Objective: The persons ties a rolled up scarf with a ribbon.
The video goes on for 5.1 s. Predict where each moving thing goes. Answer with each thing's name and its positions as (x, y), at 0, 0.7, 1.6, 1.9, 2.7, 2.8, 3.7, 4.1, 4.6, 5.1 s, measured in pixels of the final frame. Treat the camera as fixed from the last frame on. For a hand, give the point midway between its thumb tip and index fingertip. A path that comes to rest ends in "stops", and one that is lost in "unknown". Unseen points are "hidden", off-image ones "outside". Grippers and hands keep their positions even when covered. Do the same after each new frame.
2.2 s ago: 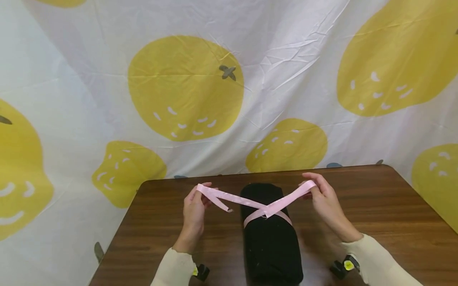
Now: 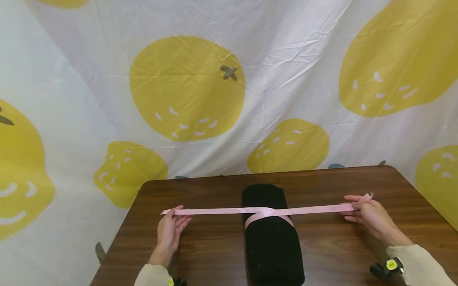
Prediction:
left hand: (184, 204) (181, 208) (181, 213) (182, 215) (184, 215) (184, 216) (185, 215) (187, 214) (185, 211) (214, 202)
right hand: (341, 198) (346, 199) (347, 201) (348, 202) (352, 203) (352, 204) (349, 207) (355, 207) (349, 198) (319, 196)

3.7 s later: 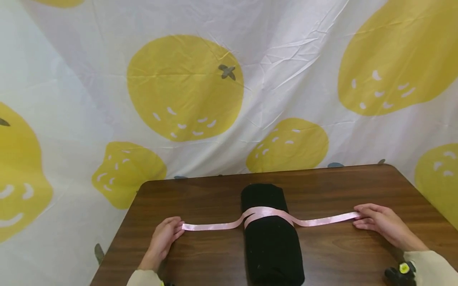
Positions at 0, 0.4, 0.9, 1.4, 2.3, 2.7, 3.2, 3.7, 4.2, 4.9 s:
left hand: (185, 215) (186, 214) (184, 211) (213, 202) (256, 205) (255, 208) (254, 208) (252, 207) (248, 210) (243, 215)
right hand: (349, 206) (355, 206) (348, 197) (318, 196) (280, 207) (280, 210) (282, 209) (283, 207) (283, 209) (287, 213)

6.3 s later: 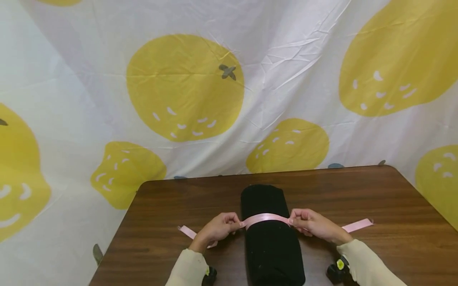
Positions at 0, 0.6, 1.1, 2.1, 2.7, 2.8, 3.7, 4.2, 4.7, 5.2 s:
left hand: (243, 222) (244, 222) (244, 219) (241, 209) (240, 200) (240, 199) (244, 192) (256, 189) (264, 191) (264, 192)
right hand: (291, 219) (290, 220) (288, 217) (288, 208) (289, 199) (290, 198) (283, 190) (269, 190) (263, 195) (262, 197)

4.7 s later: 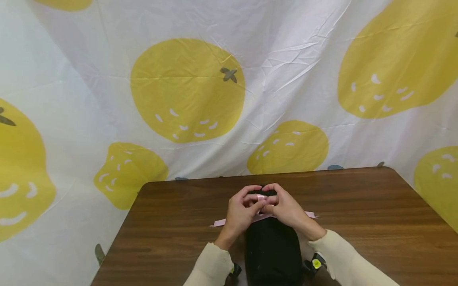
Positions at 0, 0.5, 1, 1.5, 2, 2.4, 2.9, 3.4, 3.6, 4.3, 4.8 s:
left hand: (264, 191) (264, 192) (262, 197) (262, 198) (261, 203) (260, 202) (259, 202) (258, 204) stops
right hand: (263, 195) (263, 197) (262, 198) (262, 198) (262, 198) (262, 198) (262, 201) (261, 205) (262, 204) stops

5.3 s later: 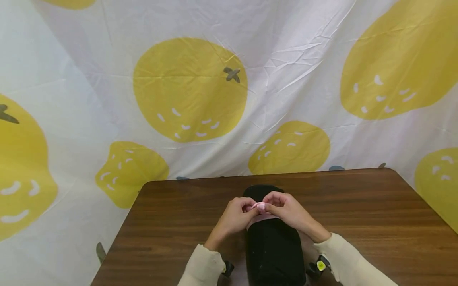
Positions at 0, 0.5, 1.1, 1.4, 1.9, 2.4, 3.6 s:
left hand: (262, 207) (261, 207) (261, 205) (258, 205) (252, 204) (251, 204) (247, 200)
right hand: (263, 201) (263, 196) (267, 192) (273, 192) (274, 190) (276, 190) (281, 197)

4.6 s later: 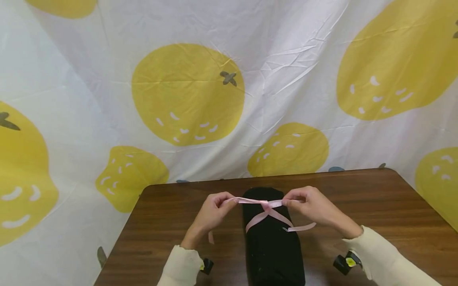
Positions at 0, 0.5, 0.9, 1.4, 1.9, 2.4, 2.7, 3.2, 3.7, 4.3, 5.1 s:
pink satin ribbon: (267, 208) (267, 208) (267, 208) (267, 209) (267, 211) (268, 215) stops
left hand: (241, 199) (239, 201) (237, 202) (234, 205) (229, 208) (227, 215) (226, 219) (226, 221) (216, 218) (202, 218) (198, 224)
right hand: (283, 201) (286, 201) (289, 202) (295, 203) (300, 206) (306, 211) (307, 215) (307, 217) (319, 213) (336, 209) (346, 214)

